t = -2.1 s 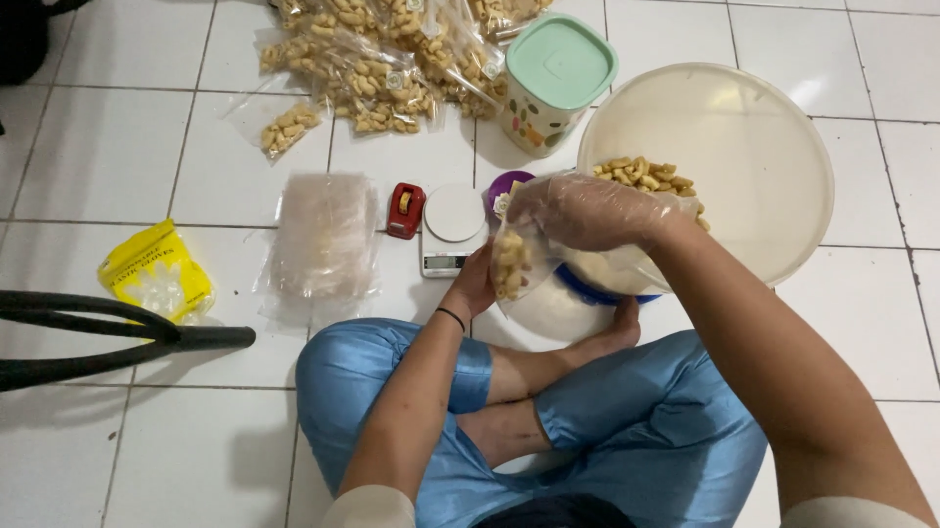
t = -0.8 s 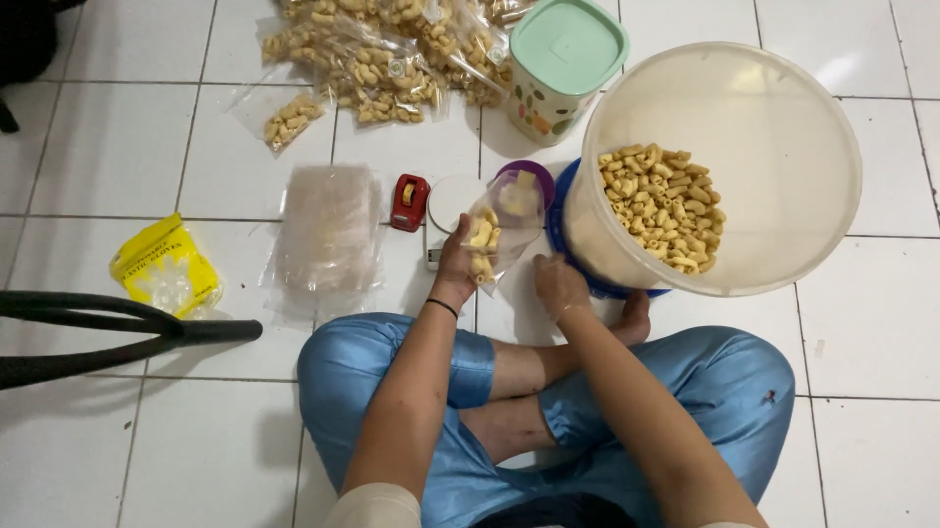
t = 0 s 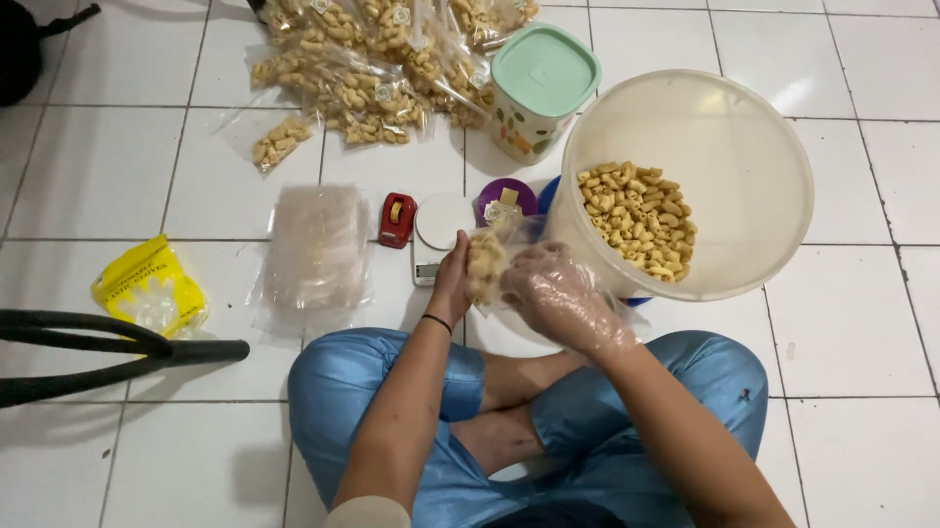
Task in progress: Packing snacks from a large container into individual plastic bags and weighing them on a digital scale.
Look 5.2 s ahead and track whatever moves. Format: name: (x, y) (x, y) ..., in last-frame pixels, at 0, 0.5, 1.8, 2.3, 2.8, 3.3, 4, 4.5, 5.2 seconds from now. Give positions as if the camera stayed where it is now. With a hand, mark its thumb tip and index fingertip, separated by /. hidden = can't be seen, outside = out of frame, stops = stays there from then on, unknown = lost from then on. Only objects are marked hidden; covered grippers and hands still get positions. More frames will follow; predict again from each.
large translucent snack tub: (683, 186) (683, 186) (689, 189) (679, 199) (659, 187) stops
handful of yellow snacks: hidden hidden hidden hidden hidden hidden (603, 175) (484, 254) hidden
left hand: (460, 230)/(483, 242) (459, 232)/(480, 257) (474, 250)/(474, 266) (475, 254)/(479, 268) (478, 248)/(483, 261) (471, 242)/(478, 254) (469, 250)/(476, 255) (473, 252)/(481, 253) (459, 236)/(484, 249)
right hand: (504, 301)/(511, 293) (503, 315)/(507, 321) (610, 274)/(617, 272) (596, 283)/(608, 284) (601, 244)/(610, 211) (593, 270)/(601, 248) (599, 195)/(581, 184) (509, 258)/(486, 236) (581, 172)/(573, 164)

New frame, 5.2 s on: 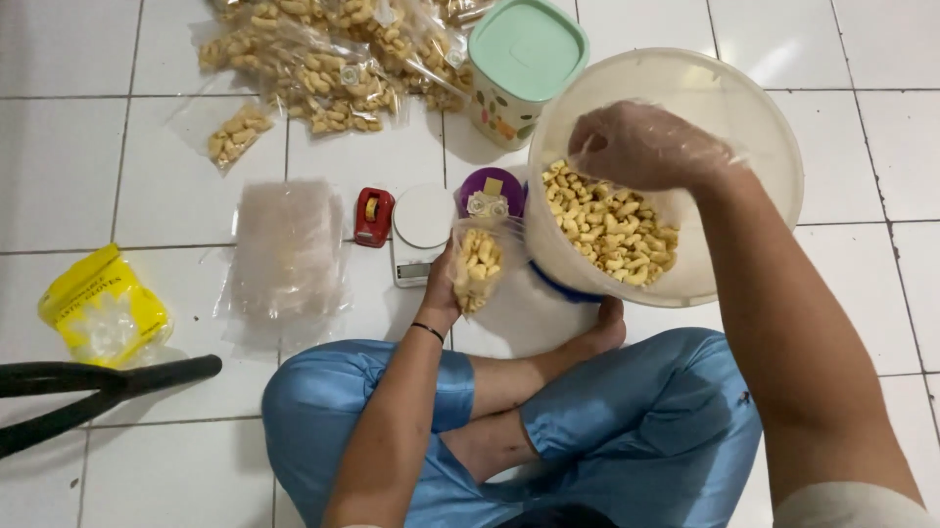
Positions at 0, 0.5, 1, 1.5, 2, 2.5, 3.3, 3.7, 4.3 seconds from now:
handful of yellow snacks: hidden hidden hidden (547, 225) (480, 236) hidden hidden hidden hidden
handful of yellow snacks: hidden hidden hidden hidden hidden hidden hidden (597, 149) (474, 243)
right hand: (584, 163)/(575, 153) (578, 244)/(563, 209) (594, 220)/(588, 219) (549, 247)/(517, 215) (501, 261)/(461, 217) (580, 199)/(581, 170) (597, 208)/(606, 214) (603, 163)/(591, 147) (503, 255)/(453, 237)

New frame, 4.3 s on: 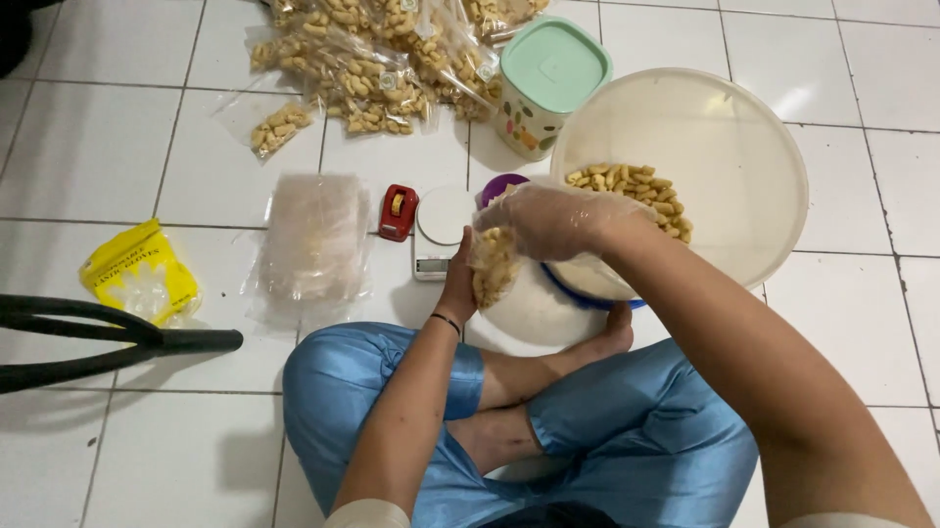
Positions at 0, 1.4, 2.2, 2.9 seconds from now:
clear plastic snack bag: (493, 261) (477, 279) (495, 285) (496, 269)
left hand: (464, 225)/(497, 232) (467, 245)/(468, 252) (484, 260)/(489, 257) (429, 240)/(432, 242)
right hand: (521, 250)/(476, 231) (492, 270)/(529, 213) (507, 256)/(510, 253) (518, 242)/(514, 245)

